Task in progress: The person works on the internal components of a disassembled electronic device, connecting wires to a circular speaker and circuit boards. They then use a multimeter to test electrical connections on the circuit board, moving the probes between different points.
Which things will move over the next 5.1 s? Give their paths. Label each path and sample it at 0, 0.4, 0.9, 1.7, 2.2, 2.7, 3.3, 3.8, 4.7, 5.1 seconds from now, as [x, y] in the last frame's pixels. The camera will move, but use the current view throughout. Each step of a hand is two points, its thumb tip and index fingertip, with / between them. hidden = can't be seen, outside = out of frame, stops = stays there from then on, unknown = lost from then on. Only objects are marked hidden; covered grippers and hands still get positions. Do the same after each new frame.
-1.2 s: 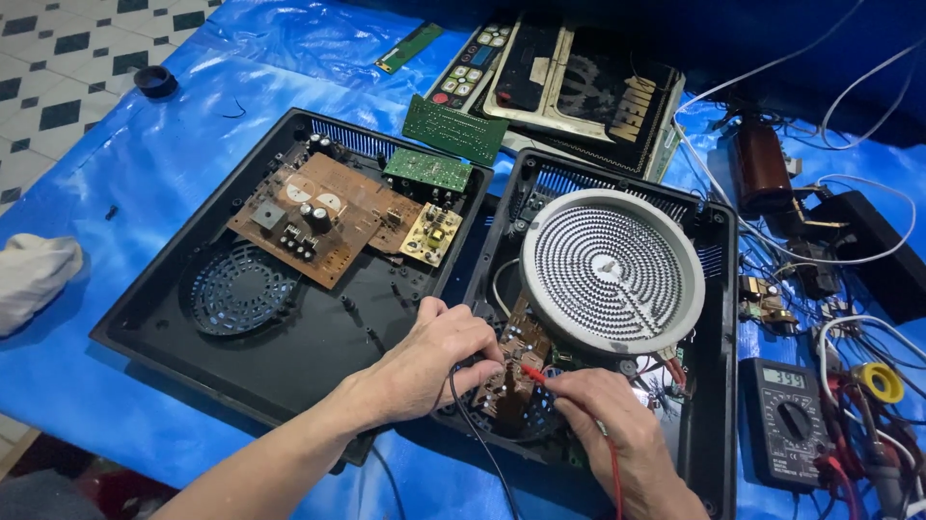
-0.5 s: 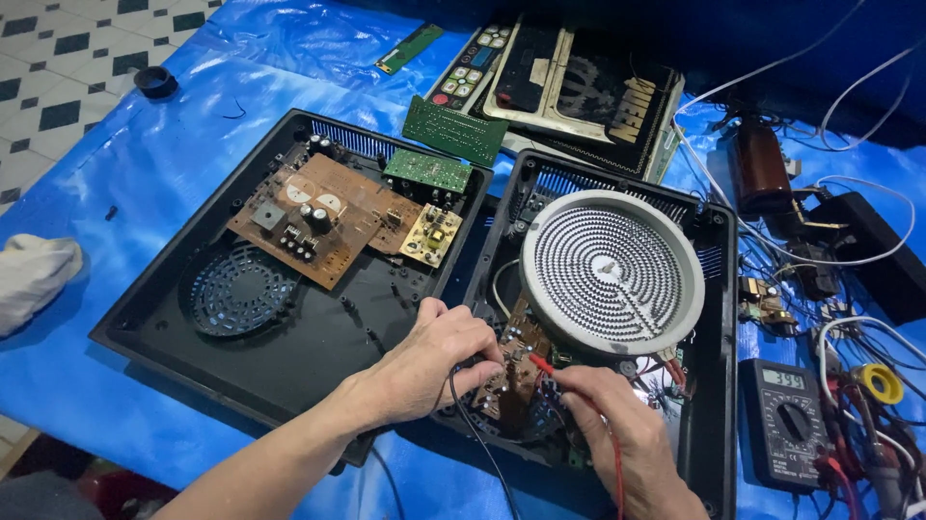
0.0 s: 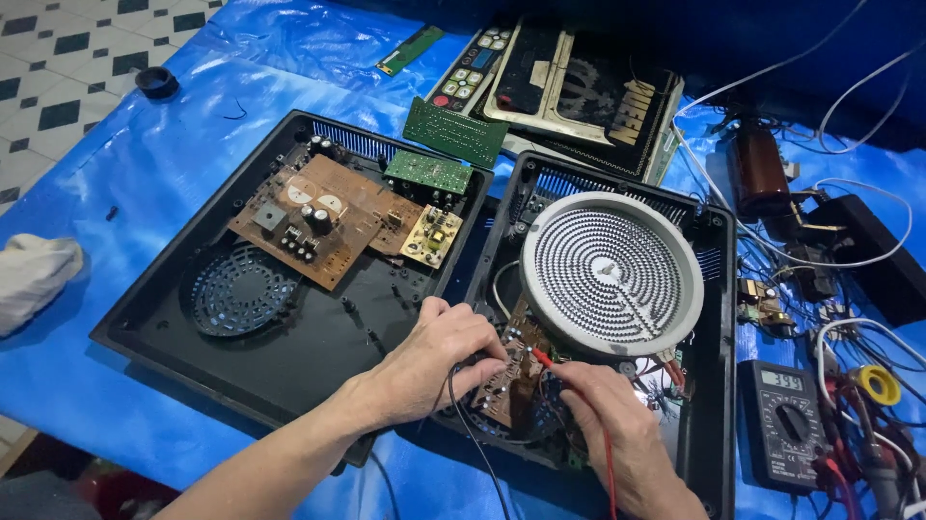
right hand: [563, 398]/[554, 366] [565, 395]/[554, 366] [564, 395]/[554, 367] [574, 391]/[565, 368] [571, 391]/[565, 367] [571, 391]/[564, 365] [567, 394]/[560, 368] [563, 397]/[554, 373] [573, 395]/[562, 383] [574, 392]/[563, 378]

